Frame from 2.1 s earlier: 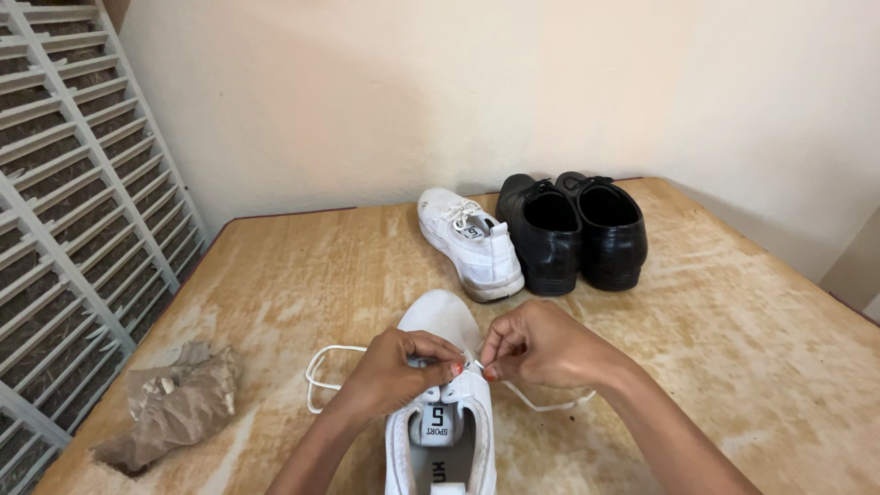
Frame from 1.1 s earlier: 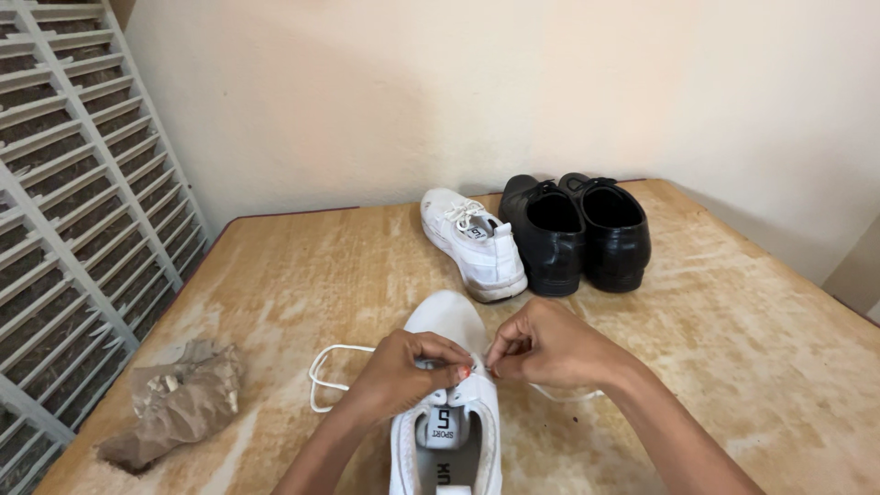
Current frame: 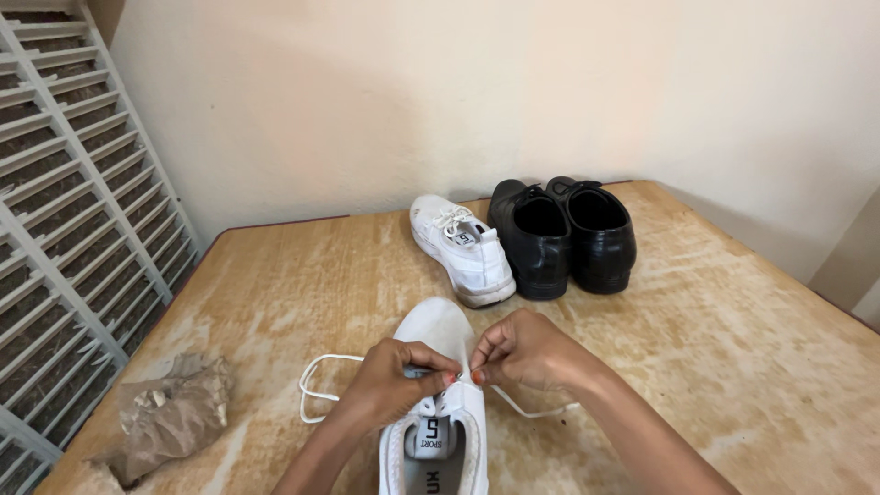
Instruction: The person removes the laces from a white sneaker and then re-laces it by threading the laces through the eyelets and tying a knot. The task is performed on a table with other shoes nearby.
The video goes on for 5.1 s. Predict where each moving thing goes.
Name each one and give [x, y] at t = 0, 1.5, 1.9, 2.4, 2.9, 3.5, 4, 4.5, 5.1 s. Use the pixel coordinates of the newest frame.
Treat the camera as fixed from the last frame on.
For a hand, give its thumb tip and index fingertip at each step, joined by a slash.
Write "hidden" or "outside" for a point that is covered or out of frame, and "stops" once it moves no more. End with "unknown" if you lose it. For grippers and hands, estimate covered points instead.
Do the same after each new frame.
white sneaker: [435, 407] [432, 409] [434, 396] [443, 388] [443, 374] [438, 371] [445, 382] [441, 393] [441, 394]
white shoelace: [466, 375] [456, 378] [475, 374] [383, 366] [390, 368] [476, 372] [476, 372] [485, 376] [483, 386]
left hand: [453, 380]/[457, 373] [450, 386]/[447, 382] [452, 435]/[456, 374] [452, 425]/[448, 354] [449, 419]/[460, 366] [449, 417]/[467, 368] [449, 408]/[464, 362] [441, 423]/[460, 376] [441, 423]/[457, 378]
right hand: [477, 381]/[478, 375] [474, 377]/[467, 371] [485, 377]/[480, 372] [480, 379]/[488, 378] [491, 381]/[495, 378] [498, 392]/[498, 391] [489, 390]/[484, 386] [495, 389]/[501, 385] [491, 392]/[493, 393]

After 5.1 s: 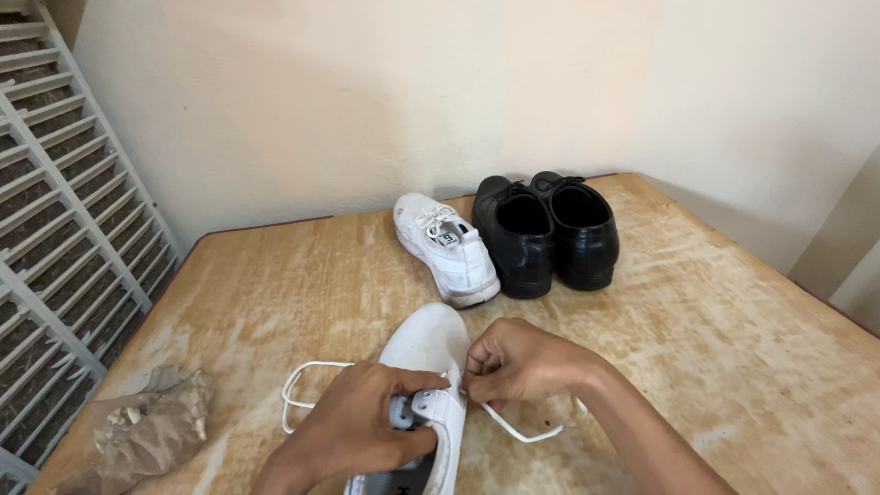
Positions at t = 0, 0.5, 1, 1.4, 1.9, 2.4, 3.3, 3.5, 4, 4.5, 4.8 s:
white sneaker: [424, 404] [419, 405] [422, 406] [422, 410] [419, 420] stops
white shoelace: [467, 393] [487, 410] [475, 409] [470, 408] [464, 404] [460, 405] [458, 389] [457, 390] [453, 387] stops
left hand: [423, 435]/[440, 386] [425, 435]/[442, 388] [427, 440]/[440, 388] [425, 444]/[444, 390] [437, 400]/[446, 390] [439, 398]/[444, 383] [436, 390]/[437, 387] [431, 392]/[434, 386] [433, 391]/[436, 387] [433, 402]/[438, 395] [433, 398]/[438, 391]
right hand: [475, 399]/[477, 400] [471, 400]/[473, 392] [473, 399]/[471, 397] [467, 397]/[467, 394] [465, 392]/[458, 365] [464, 393]/[455, 361] [452, 364]/[449, 356] [458, 383]/[445, 370] [478, 392]/[459, 380] [468, 396]/[461, 382] [460, 386]/[453, 374]

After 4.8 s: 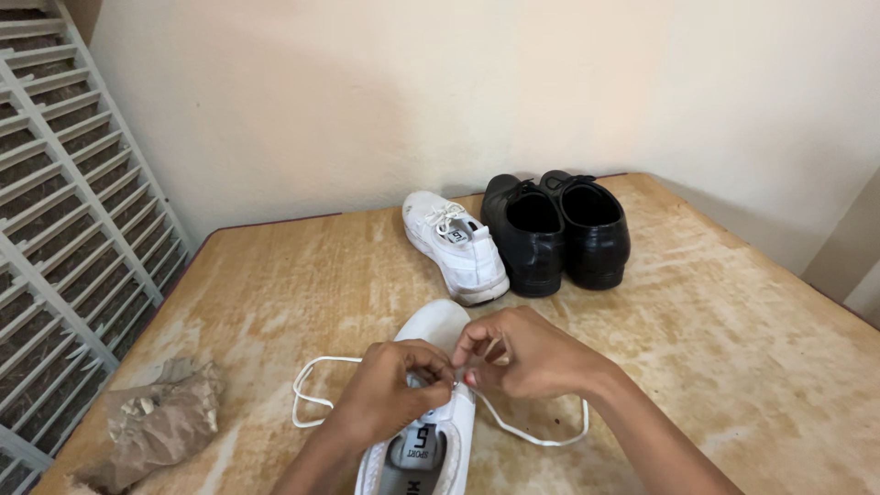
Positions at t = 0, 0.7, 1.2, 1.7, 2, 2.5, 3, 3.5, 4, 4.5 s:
white sneaker: [429, 417] [419, 406] [419, 415] [422, 402] [408, 404] [410, 408] [406, 408] [401, 409] [493, 417] [495, 422]
white shoelace: [461, 381] [408, 362] [441, 375] [412, 352] [394, 358] [433, 381] [415, 368] [407, 366] [437, 389] [439, 392]
left hand: [442, 394]/[447, 387] [207, 284]/[220, 279] [444, 390]/[448, 355] [316, 305]/[337, 296] [238, 270]/[259, 272] [424, 376]/[422, 347] [396, 353]/[387, 353] [389, 352]/[377, 361] [402, 441]/[400, 365] [391, 397]/[392, 385]
right hand: [470, 382]/[462, 370] [458, 325]/[460, 351] [451, 329]/[456, 353] [453, 326]/[455, 350] [446, 335]/[450, 362] [454, 367]/[449, 369] [469, 375]/[459, 376] [409, 454]/[429, 353] [543, 450]/[496, 377] [488, 427]/[445, 370]

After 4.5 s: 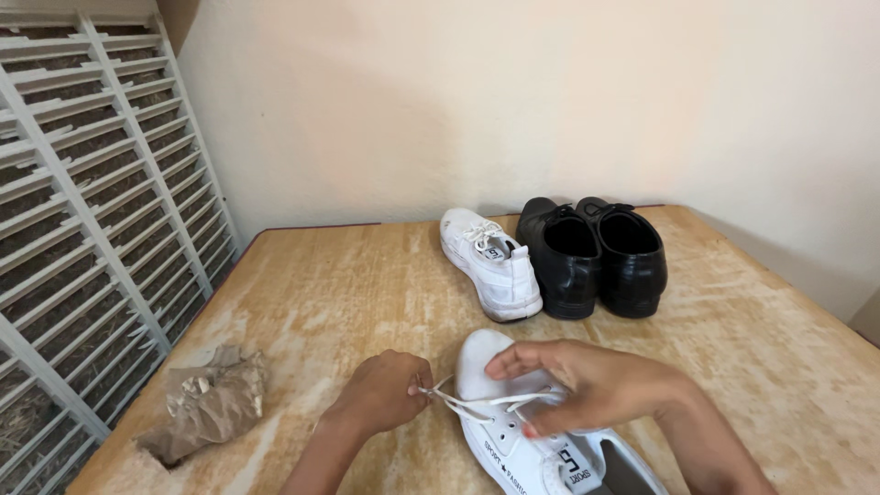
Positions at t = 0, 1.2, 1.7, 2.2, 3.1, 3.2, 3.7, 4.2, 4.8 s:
white shoelace: [470, 403] [526, 397] [472, 365] [503, 322] [456, 393] [457, 394] [511, 402] [481, 404] [474, 402]
left hand: [424, 402]/[426, 391] [431, 435]/[447, 372] [460, 372]/[464, 344] [328, 289]/[340, 271] [246, 271]/[279, 290] [327, 291]/[341, 308] [475, 378]/[485, 367] [475, 431]/[476, 426] [485, 437]/[478, 433]
right hand: [526, 438]/[486, 379] [545, 334]/[564, 306] [468, 396]/[474, 377] [511, 329]/[516, 332] [492, 357]/[498, 343] [493, 356]/[501, 345] [513, 346]/[507, 355] [505, 360]/[510, 373] [513, 398]/[510, 400]

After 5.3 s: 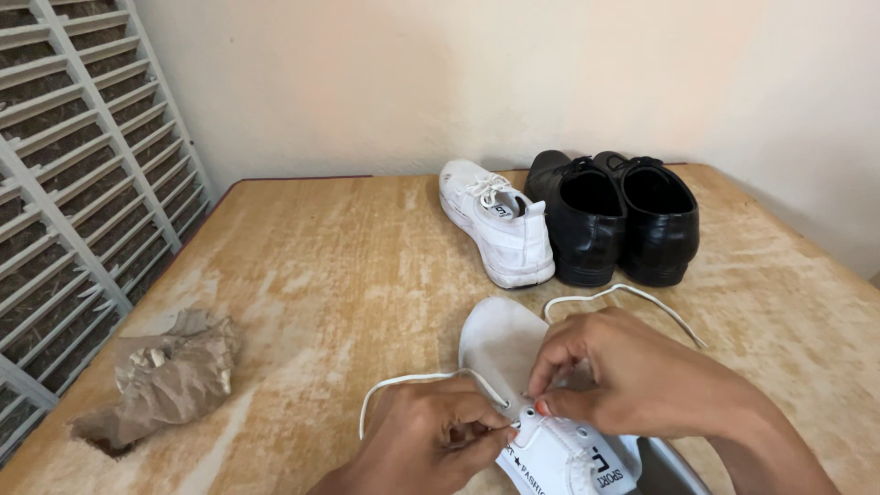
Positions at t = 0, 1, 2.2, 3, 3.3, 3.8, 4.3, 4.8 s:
white shoelace: [490, 391] [491, 392] [495, 384] [489, 389] [484, 390] [476, 393] stops
left hand: [507, 439]/[497, 432] [483, 447]/[501, 438] [486, 432]/[486, 414] [485, 444]/[481, 425] [488, 448]/[486, 430] [477, 454]/[476, 445] [486, 455]/[496, 426] [491, 453]/[497, 436]
right hand: [539, 414]/[533, 404] [530, 424]/[532, 401] [529, 413]/[530, 400] [531, 409]/[529, 397] [532, 416]/[523, 404] [526, 422]/[514, 404] [518, 424]/[511, 411] [521, 426]/[517, 411]

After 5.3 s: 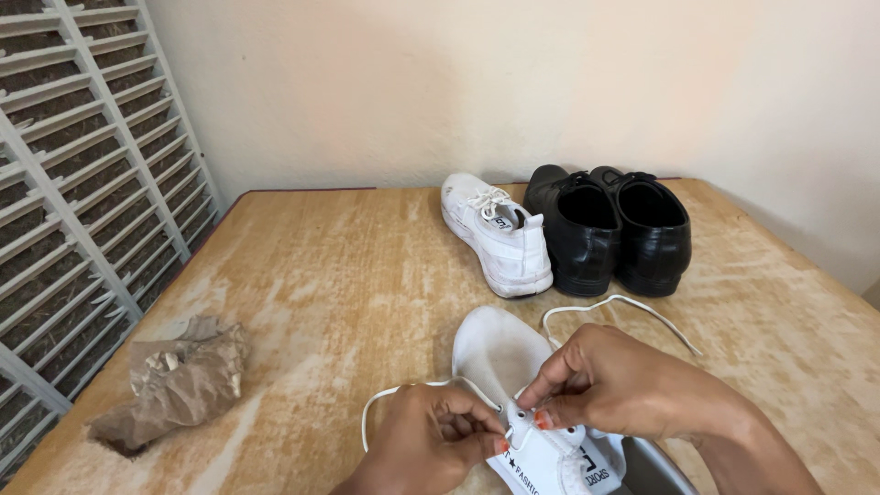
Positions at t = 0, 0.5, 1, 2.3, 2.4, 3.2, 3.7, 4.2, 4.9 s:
white sneaker: [547, 435] [547, 434] [550, 434] [555, 438] [554, 438] [548, 421] [535, 412] [533, 410] [525, 434]
white shoelace: [480, 395] [472, 385] [468, 381] [472, 383] [402, 394] [475, 377] [473, 368] [478, 367] [502, 425]
left hand: [498, 447]/[497, 437] [509, 444]/[508, 435] [510, 439]/[508, 434] [519, 449]/[509, 437] [512, 447]/[501, 429] [503, 417]/[503, 408] [489, 399]/[492, 396] [490, 406]/[488, 406] [485, 454]/[468, 456]
right hand: [531, 428]/[520, 409] [533, 429]/[523, 414] [533, 430]/[524, 414] [541, 430]/[530, 419] [542, 431]/[528, 419] [523, 394]/[511, 353] [506, 387]/[505, 345] [532, 411]/[518, 391] [528, 438]/[510, 421]

